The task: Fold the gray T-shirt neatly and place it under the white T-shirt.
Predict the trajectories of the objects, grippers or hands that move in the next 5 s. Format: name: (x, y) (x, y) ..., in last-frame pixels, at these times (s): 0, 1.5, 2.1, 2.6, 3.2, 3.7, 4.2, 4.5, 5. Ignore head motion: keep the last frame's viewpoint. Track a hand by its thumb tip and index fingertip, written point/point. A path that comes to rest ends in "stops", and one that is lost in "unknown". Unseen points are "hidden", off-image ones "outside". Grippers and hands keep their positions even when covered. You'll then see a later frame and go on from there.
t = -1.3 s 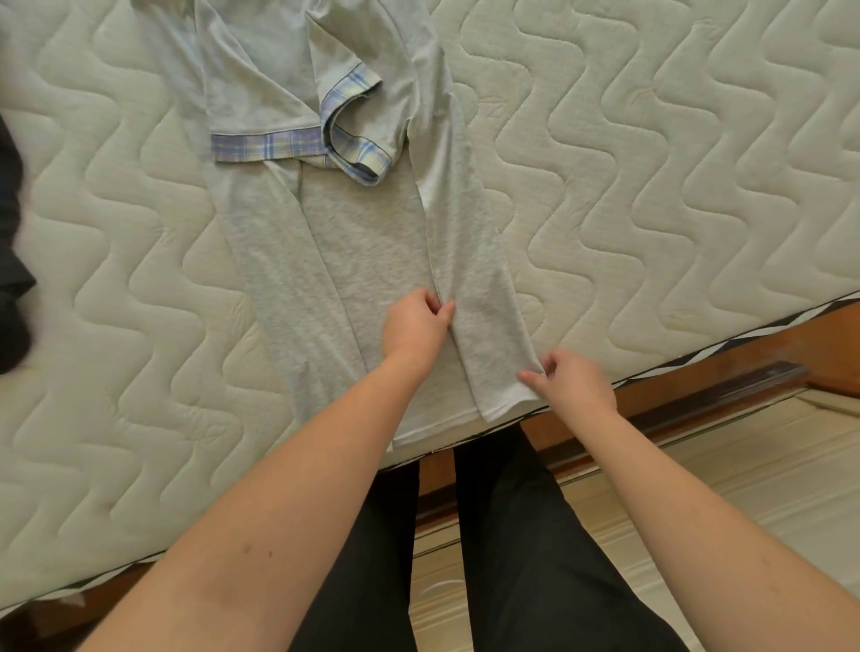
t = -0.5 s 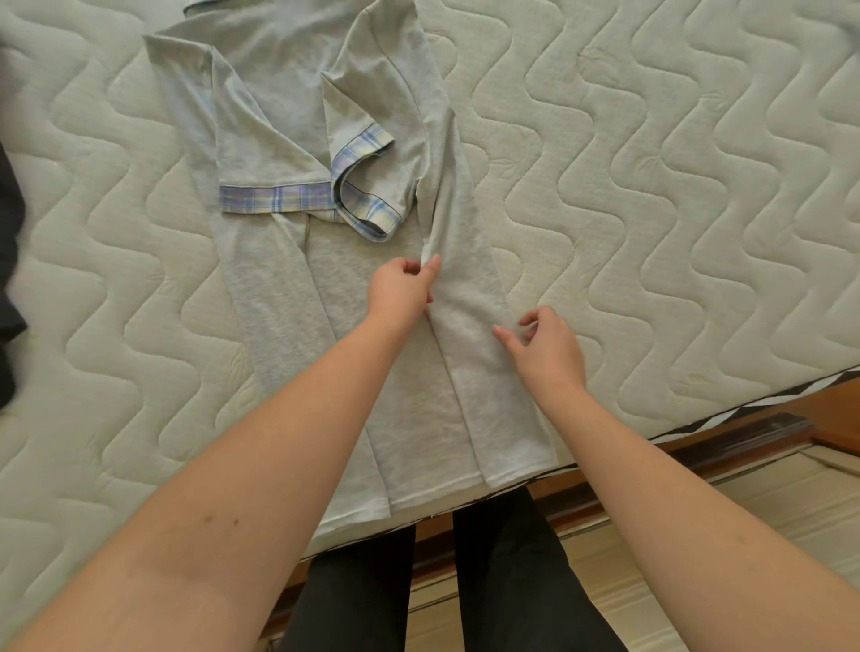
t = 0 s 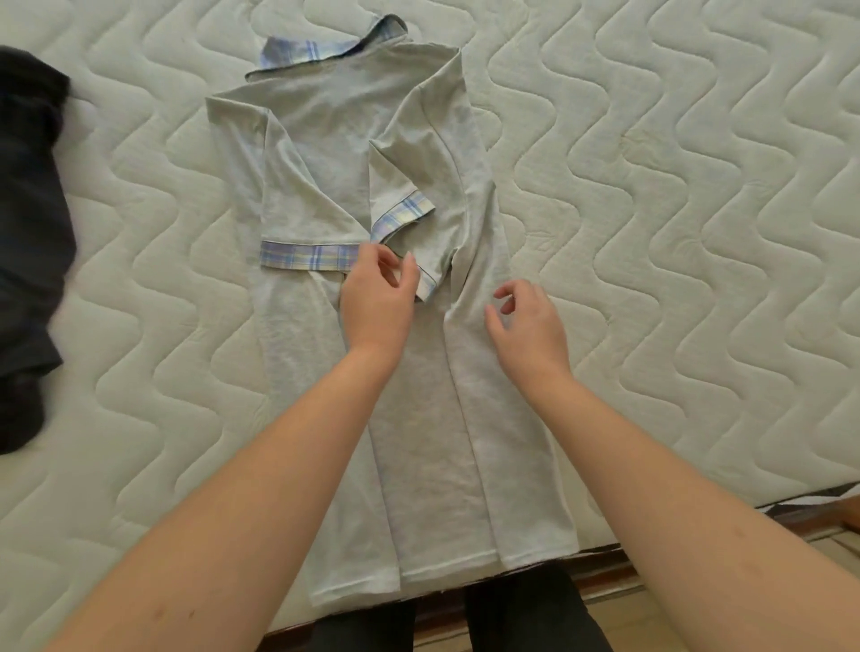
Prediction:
gray T-shirt with plaid collar: (392, 302) (373, 266) (373, 256) (370, 242) (372, 242) (374, 243) (372, 241) stops
left hand: (411, 256)/(399, 266) (335, 194)/(289, 132) (423, 176)/(414, 133) (421, 174)/(417, 134) (423, 183)/(416, 139) stops
right hand: (490, 307)/(497, 296) (442, 218)/(486, 195) (450, 205)/(484, 200) (420, 87)/(428, 79) (441, 77)/(454, 70) (459, 59)/(462, 51) (424, 55)/(434, 54) (433, 46)/(434, 56) (440, 41)/(445, 43)

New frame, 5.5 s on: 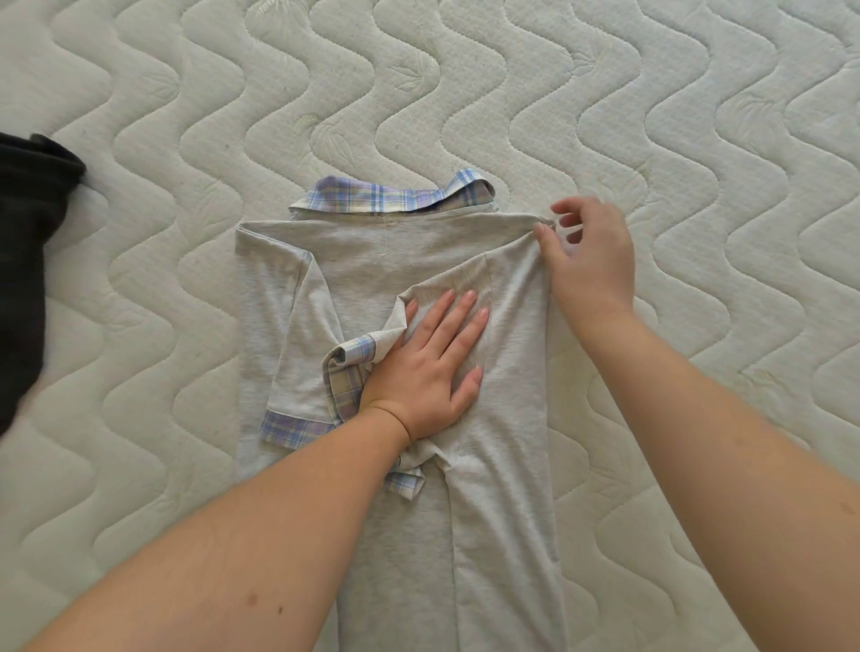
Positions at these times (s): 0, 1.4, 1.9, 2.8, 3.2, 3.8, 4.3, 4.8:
gray T-shirt with plaid collar: (398, 437) (393, 462) (389, 463) (397, 449) (392, 454) (397, 498) (391, 503) (396, 525)
left hand: (475, 364)/(480, 308) (450, 438)/(468, 412) (439, 422)/(440, 392) (423, 431)/(431, 370) (423, 432)/(432, 371) (425, 434)/(426, 372) (481, 602)/(461, 604) outside
right hand: (540, 225)/(551, 213) (489, 308)/(474, 267) (470, 300)/(464, 255) (451, 284)/(457, 227) (518, 299)/(541, 237) (500, 547)/(554, 474) outside outside

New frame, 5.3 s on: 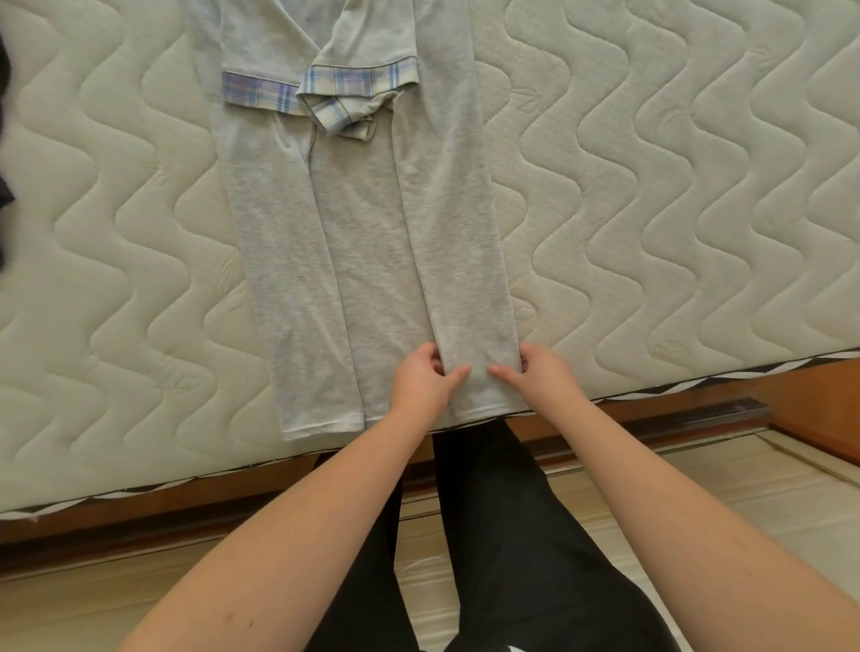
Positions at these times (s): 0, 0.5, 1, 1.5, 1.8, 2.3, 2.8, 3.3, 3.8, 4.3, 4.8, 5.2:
gray T-shirt with plaid collar: (363, 168) (364, 177) (348, 173) (352, 175) (351, 177) (353, 171) (347, 172) (336, 168) (323, 457) (335, 458) (316, 229) (300, 140)
left hand: (469, 360)/(453, 355) (443, 391)/(443, 401) (287, 382)/(271, 375) (280, 410)/(281, 413) (288, 414)/(285, 412) (301, 423)/(278, 403) (280, 460)/(281, 417) (209, 478)/(206, 457) outside outside/(210, 594) (62, 386)/(163, 374) (62, 57)/(148, 77)
right hand: (486, 363)/(499, 358) (487, 396)/(510, 394) (373, 389)/(382, 370) (341, 416)/(347, 410) (379, 394)/(393, 404) (498, 381)/(514, 388) (543, 405)/(510, 368) (576, 372)/(583, 360) (700, 605)/(698, 568) (714, 563)/(657, 534) (669, 278)/(602, 264) outside/(445, 29)

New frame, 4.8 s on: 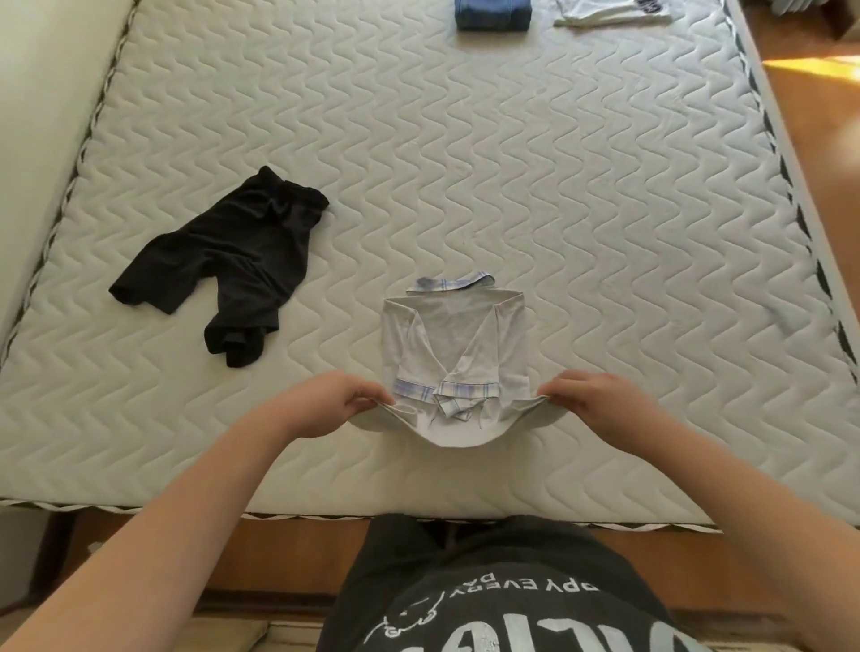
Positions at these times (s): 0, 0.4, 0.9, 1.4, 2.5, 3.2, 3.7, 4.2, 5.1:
gray T-shirt with plaid collar: (456, 366) (446, 338) (453, 352) (454, 356) (448, 339) (436, 284) (440, 322) stops
left hand: (367, 397)/(392, 402) (382, 304)/(401, 311) (396, 285)/(412, 289) (418, 287)/(413, 286) (418, 294)/(411, 285) (388, 319)/(399, 296) (413, 398)/(414, 374) (420, 381)/(425, 371) (430, 371)/(437, 364)
right hand: (556, 397)/(539, 391) (520, 310)/(500, 315) (501, 283)/(491, 284) (483, 283)/(497, 282) (492, 275)/(490, 275) (512, 330)/(489, 310) (491, 390)/(490, 366) (465, 362)/(471, 349) (455, 367)/(447, 359)

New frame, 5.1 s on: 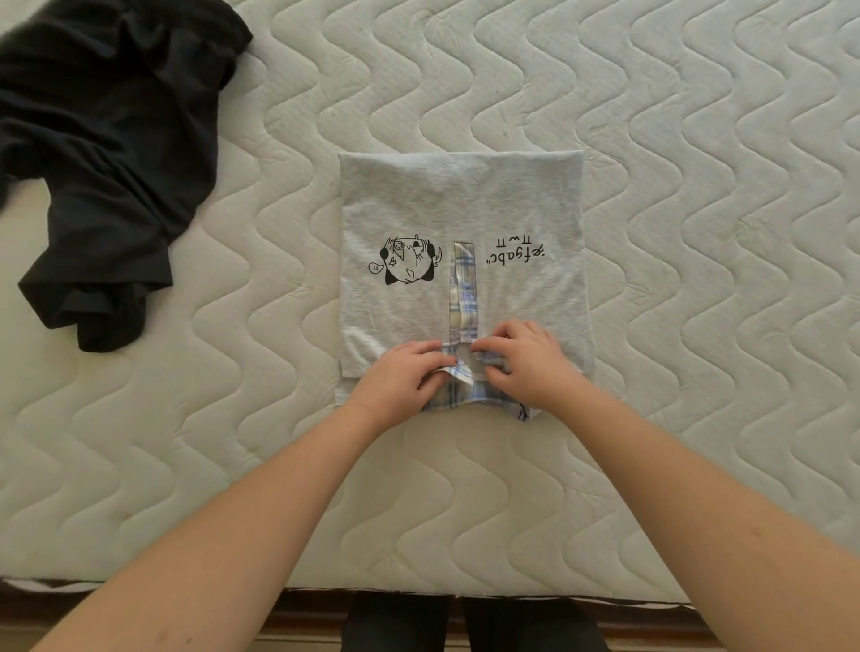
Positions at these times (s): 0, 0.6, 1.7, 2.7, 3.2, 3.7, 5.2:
left hand: (443, 371)/(453, 356) (441, 357)/(446, 355) (414, 354)/(398, 345) (486, 326)/(482, 312) (483, 348)/(478, 335) (403, 385)/(386, 372) (371, 360)/(364, 357)
right hand: (486, 364)/(471, 345) (466, 301)/(475, 299) (443, 310)/(453, 314) (546, 361)/(546, 365) (539, 378)/(551, 377) (548, 387)/(551, 384) (523, 377)/(528, 393)

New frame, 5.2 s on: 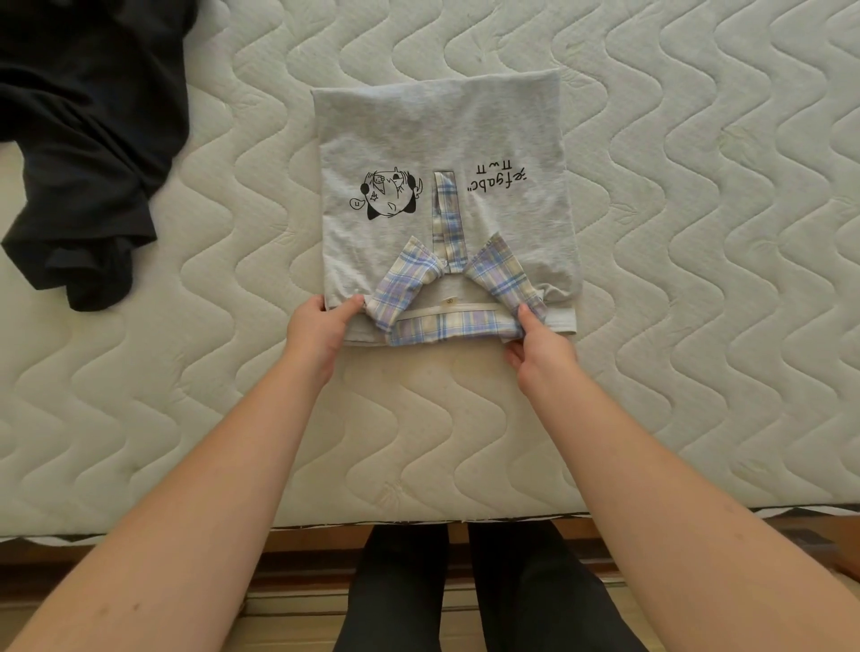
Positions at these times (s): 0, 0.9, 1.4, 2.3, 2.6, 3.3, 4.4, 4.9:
gray T-shirt with plaid collar: (446, 208) (483, 253) (548, 275) (566, 282) (558, 278) (641, 297) hidden hidden
left hand: (361, 298)/(355, 297) (448, 365)/(436, 365) (608, 405)/(596, 418) (666, 255)/(699, 234) (645, 264)/(641, 222) (689, 243)/(657, 225) unknown
right hand: (514, 304)/(520, 321) (582, 314)/(591, 316) (686, 281)/(698, 274) (565, 410)/(538, 415) (561, 376)/(552, 384) (713, 375)/(689, 362) unknown

